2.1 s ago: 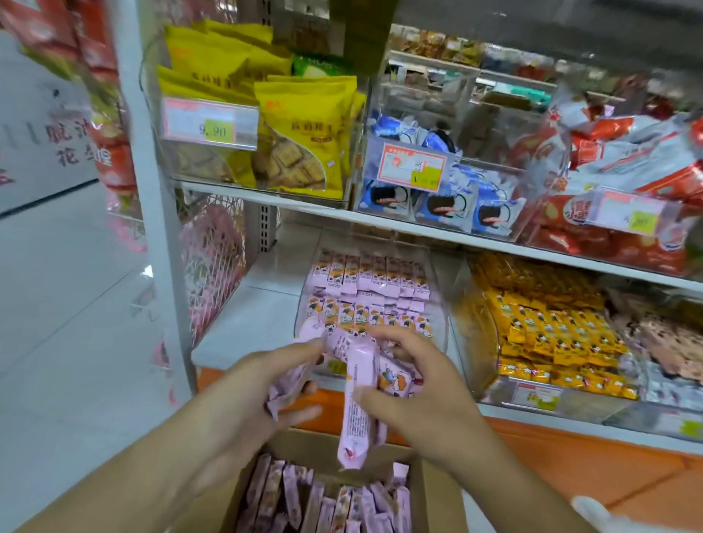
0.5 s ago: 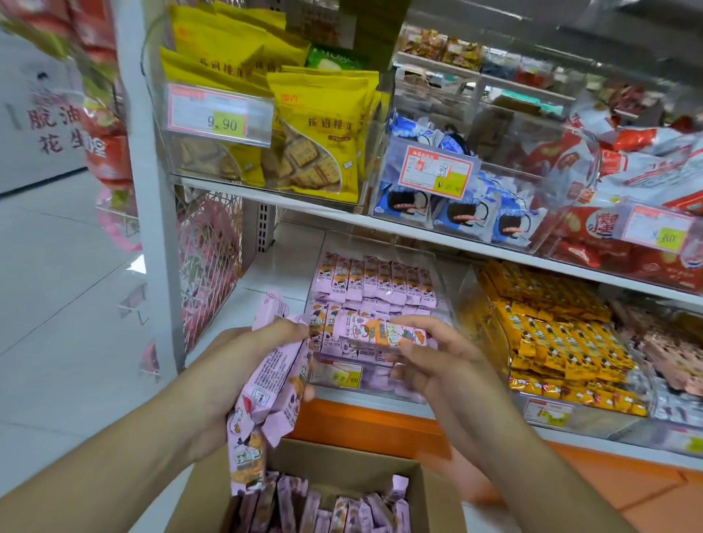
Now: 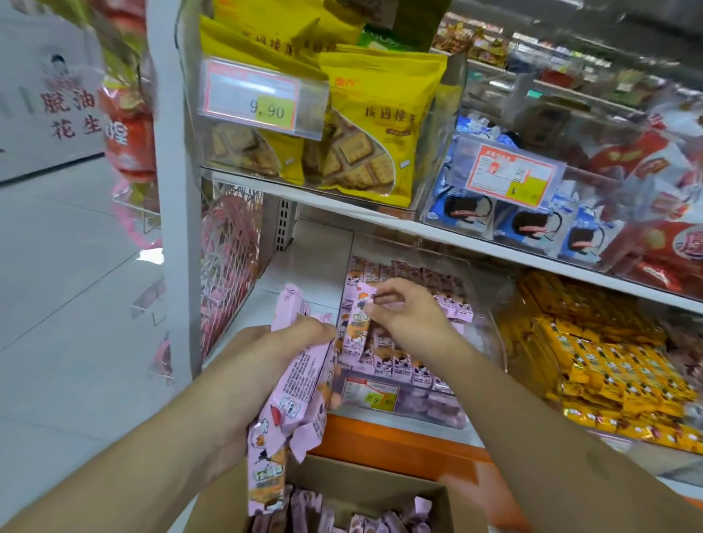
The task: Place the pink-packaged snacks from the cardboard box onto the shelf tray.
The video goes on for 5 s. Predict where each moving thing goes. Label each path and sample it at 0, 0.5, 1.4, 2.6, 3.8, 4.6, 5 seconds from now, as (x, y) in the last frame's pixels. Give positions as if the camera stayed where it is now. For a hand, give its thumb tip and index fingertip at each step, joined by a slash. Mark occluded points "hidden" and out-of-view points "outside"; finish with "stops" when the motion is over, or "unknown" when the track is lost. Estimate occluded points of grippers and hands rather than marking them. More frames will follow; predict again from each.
pink snack bar: hidden (289, 458) (414, 365) (381, 336) stops
pink snack bar: hidden hidden hidden hidden (431, 392) (405, 412) (410, 349)
pink snack bar: hidden hidden hidden hidden (317, 380) (348, 437) (332, 418)
bunch of pink snack bars: hidden (307, 369) (271, 345) (310, 366) (299, 326) (339, 370) (321, 350)
right hand: (365, 306)/(371, 297) (391, 344)/(375, 321) (415, 394)/(435, 384) (357, 412)/(370, 372) (480, 369)/(462, 364) (386, 457)/(408, 357) (397, 368)/(418, 331)

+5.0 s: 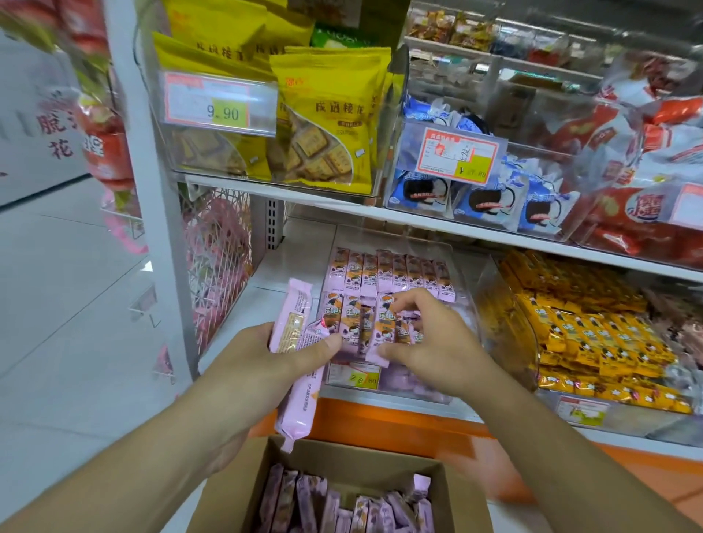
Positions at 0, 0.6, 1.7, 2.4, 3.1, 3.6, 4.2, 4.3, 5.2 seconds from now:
pink snack bar: (383, 327) (367, 319) stops
pink snack bar: (304, 390) (301, 372) (344, 339) (377, 377) (389, 331) hidden hidden hidden (387, 329)
bunch of pink snack bars: (292, 330) (276, 322) (262, 307) (317, 328) (320, 350) (377, 364) (409, 364) (417, 359) (415, 331)
left hand: (342, 334)/(331, 353) (327, 319)/(320, 339) (310, 315)/(314, 313) (361, 337)/(366, 341) (338, 341)/(348, 353) (411, 381)/(393, 349) (427, 358)/(409, 345) (426, 363)/(413, 352) (402, 371)/(399, 325)
right hand: (374, 346)/(392, 310) (331, 380)/(348, 339) (364, 382)/(355, 349) (360, 446)/(370, 329) (377, 362)/(387, 314) (405, 351)/(404, 325) (437, 394)/(437, 369) (429, 395)/(441, 362) (414, 358)/(413, 323)

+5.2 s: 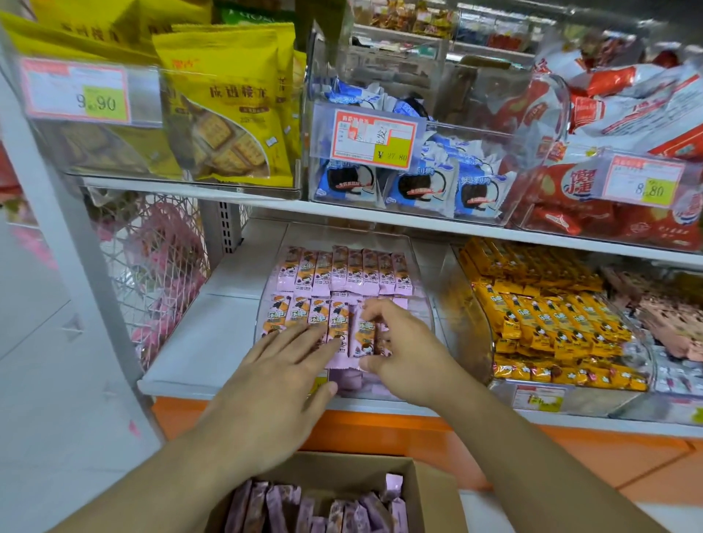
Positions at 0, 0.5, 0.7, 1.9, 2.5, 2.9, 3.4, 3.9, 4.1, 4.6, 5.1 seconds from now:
pink snack bar: hidden hidden hidden hidden hidden hidden (342, 330) (364, 333) (362, 375) (327, 425) (388, 323)
pink snack bar: hidden hidden hidden hidden hidden hidden hidden hidden (289, 428) (293, 426) (305, 420)
bunch of pink snack bars: hidden hidden hidden (399, 529) (398, 524) (408, 505) (319, 409) (256, 396) (268, 433) (285, 440) (292, 426)
left hand: (339, 375)/(342, 325) (335, 387)/(344, 325) (359, 419)/(372, 363) outside/(387, 502) outside/(392, 520) (416, 497)/(393, 473) (364, 399)/(330, 340) (271, 361)/(274, 326) (295, 386)/(305, 341) (303, 383)/(317, 355) (320, 371)/(326, 335)
right hand: (364, 358)/(361, 321) (366, 354)/(358, 307) (392, 365)/(376, 331) outside/(413, 492) outside/(413, 492) (436, 504)/(415, 457) (358, 390)/(330, 382) (397, 326)/(385, 322) (386, 333)/(389, 328) (322, 477)/(321, 361) (369, 354)/(389, 297)

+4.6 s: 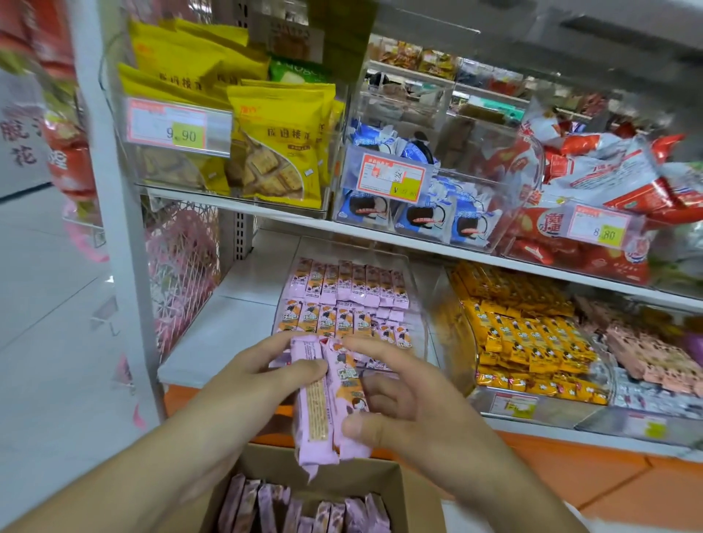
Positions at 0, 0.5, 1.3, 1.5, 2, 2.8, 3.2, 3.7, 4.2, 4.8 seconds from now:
pink snack bar: (347, 396) (392, 330) (380, 334) stops
pink snack bar: (314, 401) (324, 400) (312, 364) (317, 350) (331, 362) (335, 366) (357, 359) (400, 338) stops
bunch of pink snack bars: (308, 412) (313, 402) (302, 374) (294, 382) (286, 377) (301, 449) (329, 430) (313, 430) (320, 421) (324, 352)
left hand: (324, 367)/(335, 346) (337, 360)/(343, 331) (321, 342)/(314, 322) (310, 332)/(304, 315) (300, 325)/(304, 317) (345, 357)/(330, 372) (361, 352)/(354, 360) (333, 364)/(342, 359) (319, 389)/(340, 362) (334, 349)/(324, 333)
right hand: (339, 438)/(340, 350) (371, 354)/(391, 307) (300, 427)/(329, 372) (326, 382)/(345, 351) (352, 353)/(330, 356) (332, 405)/(347, 321) (344, 405)/(356, 320) (388, 359)/(396, 322) (393, 355)/(398, 316) (337, 377)/(347, 355)

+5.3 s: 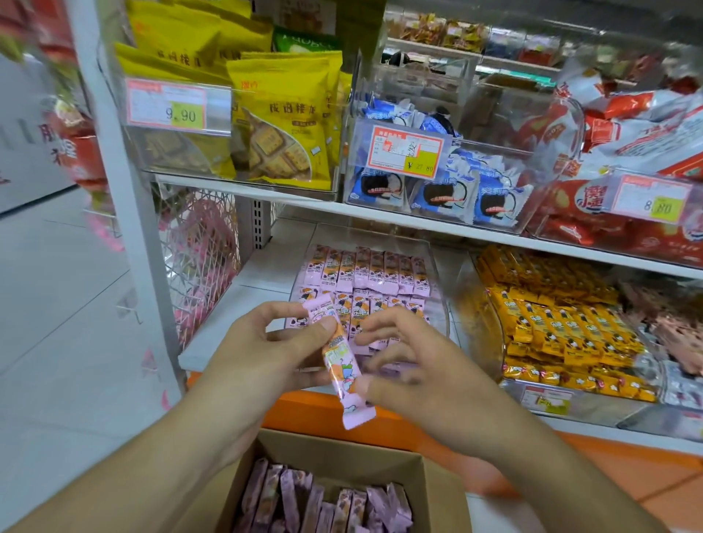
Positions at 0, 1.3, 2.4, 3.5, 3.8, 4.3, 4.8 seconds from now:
bunch of pink snack bars: (341, 360) (438, 331) (432, 326) stops
pink snack bar: hidden hidden hidden hidden outside (346, 482) (337, 400)
left hand: (331, 324)/(317, 315) (363, 371)/(375, 376) (343, 384)/(348, 321) (248, 504)/(239, 456) (247, 504)/(237, 454) (307, 488)/(300, 435) (345, 471)/(359, 443)
right hand: (354, 388)/(357, 338) (432, 356)/(430, 298) (395, 377)/(395, 312) outside/(350, 517) outside (347, 497)/(355, 478) (346, 427)/(344, 391)

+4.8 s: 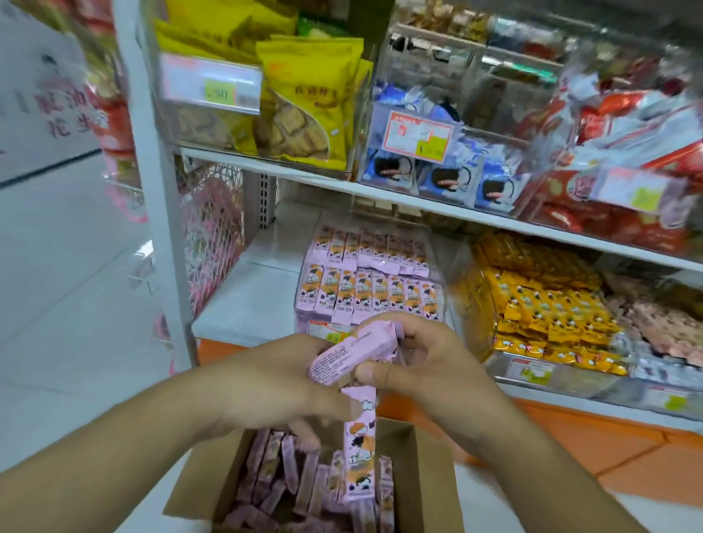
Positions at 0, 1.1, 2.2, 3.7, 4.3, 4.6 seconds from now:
pink snack bar: (354, 352) (377, 324) (317, 238) (320, 233) stops
pink snack bar: (359, 442) (363, 363) (291, 287) (341, 265) (333, 240) (333, 235)
pink snack bar: hidden (312, 314) (254, 251) (279, 268) (299, 280) (318, 299)
left hand: (359, 411)/(370, 390) (332, 338)/(334, 336) (268, 275)/(267, 278) (297, 274)/(295, 290) (293, 297)/(299, 292) (317, 295)/(329, 295)
right hand: (360, 376)/(358, 347) (397, 340)/(393, 316) (328, 225)/(324, 235) (333, 292)/(345, 252) (338, 249)/(336, 218) (353, 310)/(331, 272)

